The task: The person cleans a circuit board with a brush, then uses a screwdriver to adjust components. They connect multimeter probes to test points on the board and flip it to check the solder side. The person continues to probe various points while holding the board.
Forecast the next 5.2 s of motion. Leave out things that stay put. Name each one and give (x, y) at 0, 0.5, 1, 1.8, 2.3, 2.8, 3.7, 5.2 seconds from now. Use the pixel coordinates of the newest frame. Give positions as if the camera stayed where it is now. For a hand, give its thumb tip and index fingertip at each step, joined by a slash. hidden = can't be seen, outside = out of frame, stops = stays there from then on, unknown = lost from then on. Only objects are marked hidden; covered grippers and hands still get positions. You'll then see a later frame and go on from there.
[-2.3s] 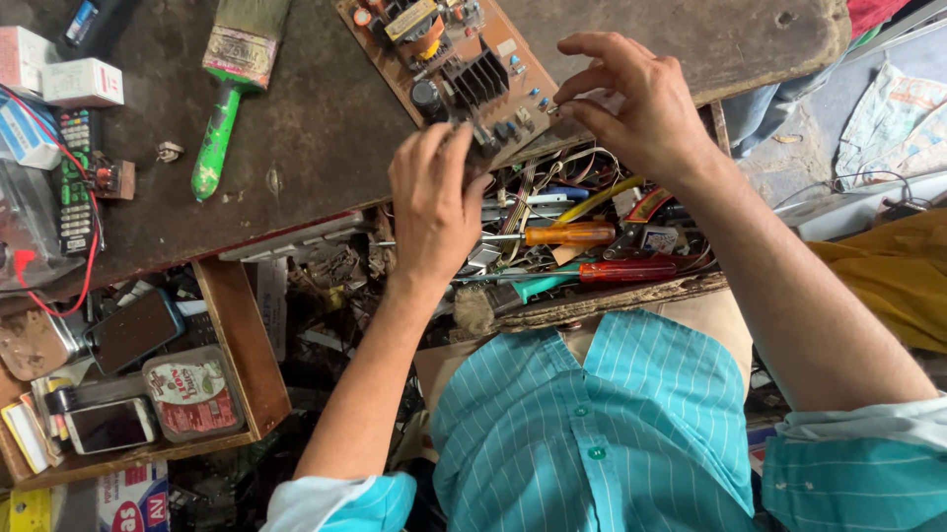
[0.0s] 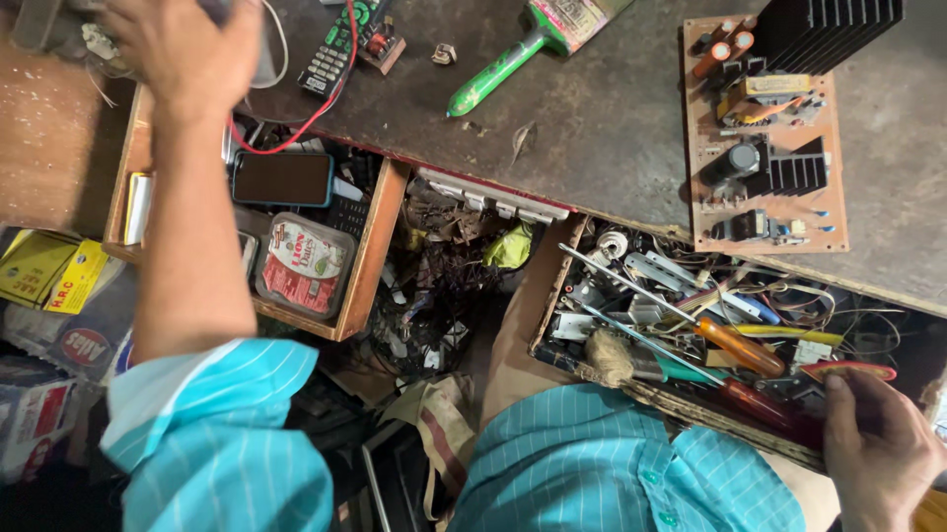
grey analog multimeter: (222, 30) (300, 40) outside outside outside stops
red multimeter probe: hidden hidden hidden outside (710, 328) outside (798, 361) (757, 409)
black multimeter probe: hidden hidden hidden outside (691, 322) outside (839, 390) (813, 428)
left hand: (240, 3)/outside (330, 52)/outside outside outside/(924, 121) (736, 339)/(739, 337) (736, 235)/(730, 210) (714, 276)/(729, 266) (690, 397)/(734, 395)
right hand: (840, 392)/(850, 386) (836, 374)/(856, 369) outside/(895, 387) outside (669, 426)/(674, 355) outside (803, 394)/(806, 378) (770, 393)/(788, 380)

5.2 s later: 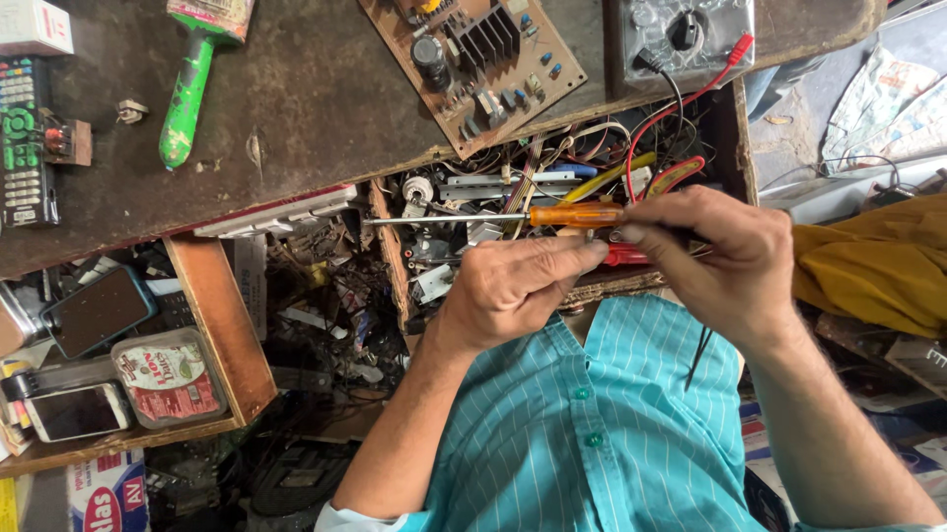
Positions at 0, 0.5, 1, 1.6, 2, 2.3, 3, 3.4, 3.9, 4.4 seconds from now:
red multimeter probe: (629, 248) (624, 270) (631, 280) (623, 287) (620, 285) (616, 287) (598, 259) (599, 259) (617, 260) (604, 264)
tiny electronic component: hidden (593, 250) (604, 248) (604, 251) (603, 251) (594, 250) (566, 226) (568, 228) (578, 226) (578, 232)
left hand: (576, 272)/(598, 251) (577, 288)/(599, 270) (582, 282)/(609, 267) (573, 283)/(609, 270) (574, 281)/(607, 270) (569, 281)/(597, 268) (554, 251)/(568, 237) (556, 255)/(573, 240) (568, 254)/(584, 237) (557, 263)/(582, 249)
right hand: (633, 228)/(637, 208) (614, 257)/(612, 236) (619, 254)/(619, 227) (620, 259)/(620, 234) (617, 258)/(618, 235) (613, 260)/(612, 236) (598, 265)/(595, 245) (597, 264)/(599, 242) (602, 265)/(600, 245) (618, 237)/(615, 215)

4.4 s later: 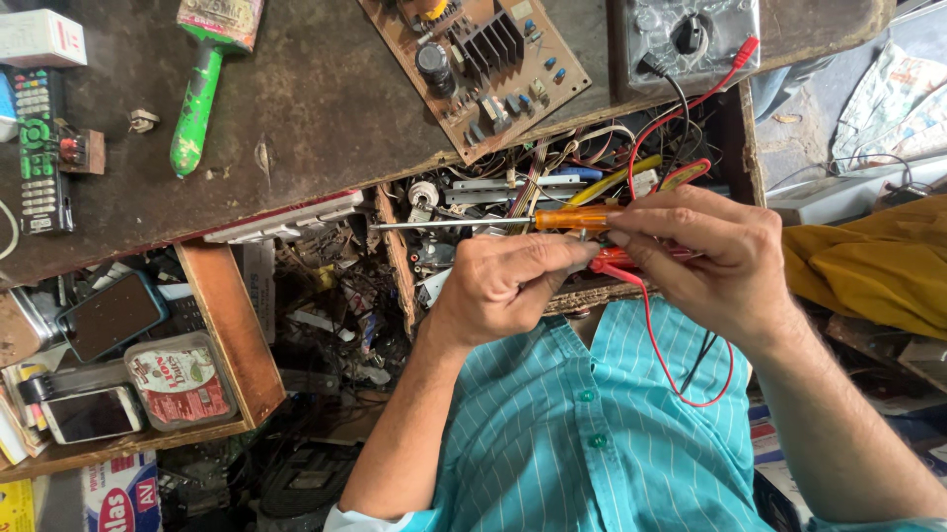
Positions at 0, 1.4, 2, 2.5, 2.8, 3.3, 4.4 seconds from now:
red multimeter probe: (610, 267) (613, 291) (605, 268) (721, 232) (715, 237) stops
tiny electronic component: (583, 235) (595, 254) (575, 231) hidden hidden hidden hidden
left hand: (563, 266)/(588, 253) (565, 288)/(597, 275) (565, 262)/(580, 250) (498, 180)/(491, 160) (500, 121)/(493, 112) (514, 119)/(510, 110) (514, 134)/(510, 116)
right hand: (624, 240)/(621, 218) (615, 262)/(621, 241) (609, 297)/(610, 259) (719, 256)/(719, 236) stops

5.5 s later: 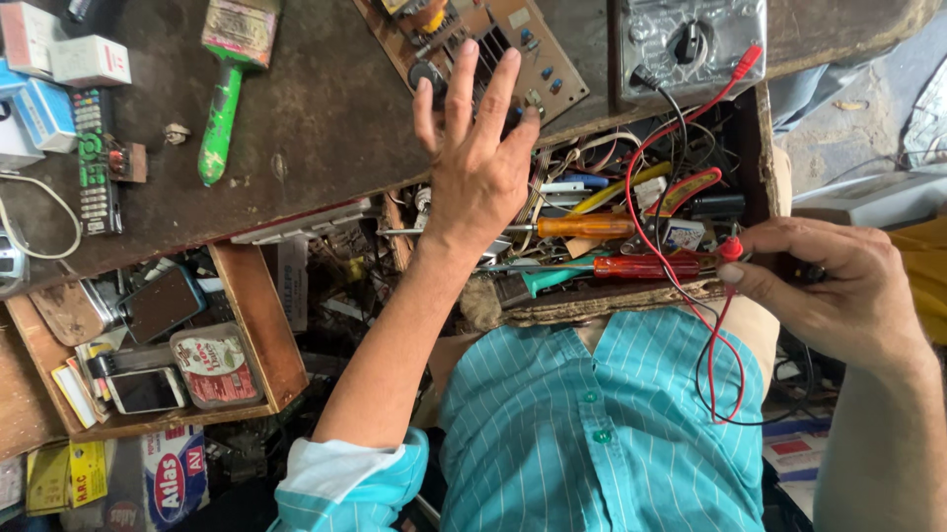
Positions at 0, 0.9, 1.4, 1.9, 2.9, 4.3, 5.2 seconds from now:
brown circuit board with heatsinks: (471, 41) (467, 59) (421, 69) (438, 64) (453, 118) (362, 79) (333, 49)
red multimeter probe: (731, 251) (903, 193) (649, 173) (664, 186) (724, 204) (698, 194) (711, 186)
black multimeter probe: (802, 270) (758, 235) (730, 213) hidden hidden hidden (698, 208)
left hand: (528, 125)/(534, 126) (491, 119)/(405, 63) (424, 171)/(416, 118) (427, 23)/outside (425, 102)/(401, 62) (335, 102)/(343, 74) (332, 106)/(340, 87)
right hand: (727, 267)/(734, 248) (893, 216)/(879, 208) (661, 209)/(666, 176) (673, 211)/(676, 184) (729, 222)/(735, 213) (706, 216)/(712, 205) (714, 206)/(724, 203)

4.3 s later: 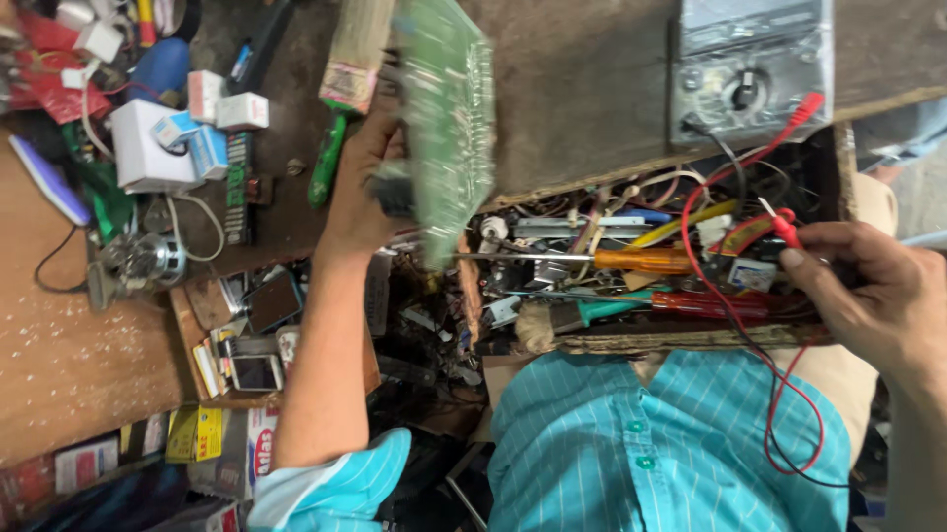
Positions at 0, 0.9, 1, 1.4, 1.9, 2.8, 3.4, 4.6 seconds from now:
brown circuit board with heatsinks: (441, 118) (420, 93) (435, 84) (509, 118) (534, 124) (552, 111) (510, 120) (505, 120)
red multimeter probe: (786, 231) (804, 222) (803, 223) (822, 213) outside outside outside (426, 227)
left hand: (418, 138)/(427, 113) (417, 140)/(425, 123) (413, 108)/(417, 97) (476, 99)/(442, 84) (503, 112)/(470, 90) (509, 87)/(492, 71) (528, 161)/(525, 116) (453, 221)/(463, 212)
right hand: (795, 255)/(803, 244) (807, 245)/(821, 241) (808, 246)/(821, 242) (824, 233)/(833, 227) outside outside outside (807, 173)/(823, 137)

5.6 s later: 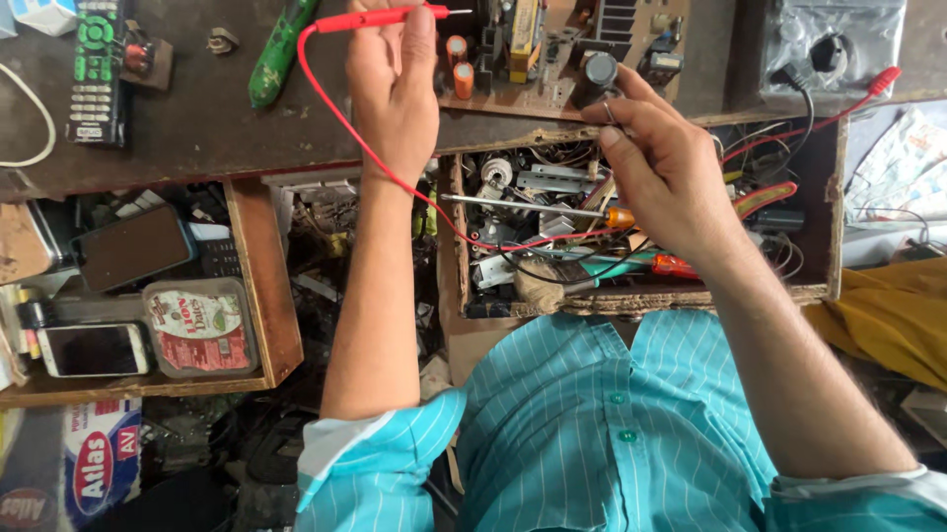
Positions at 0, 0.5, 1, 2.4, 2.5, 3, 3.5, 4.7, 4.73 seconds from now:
brown circuit board with heatsinks: (555, 44) (532, 76) (507, 91) (507, 91) (507, 91) (507, 91) (512, 80) (481, 69) (481, 69)
red multimeter probe: (382, 18) (379, 168) (373, 223) (416, 78) (416, 78) (420, 67) (511, 222) (355, 197) (360, 200)
black multimeter probe: (621, 130) (659, 98) (645, 214) (549, 230) (548, 227) (550, 226) (622, 99) (666, 108) (661, 101)
left hand: (418, 25)/(422, 24) (413, 158)/(404, 149) (412, 201)/(392, 185) (450, 88)/(440, 83) (450, 91)/(441, 84) (456, 83)/(450, 78) (531, 197)/(525, 185) (376, 179)/(366, 159) (381, 182)/(370, 160)
right hand: (613, 132)/(599, 109) (659, 121)/(647, 76) (648, 219)/(647, 177) (529, 234)/(538, 204) (529, 233)/(536, 202) (531, 231)/(541, 201) (588, 75)/(608, 38) (602, 151)/(623, 118) (596, 147)/(620, 113)

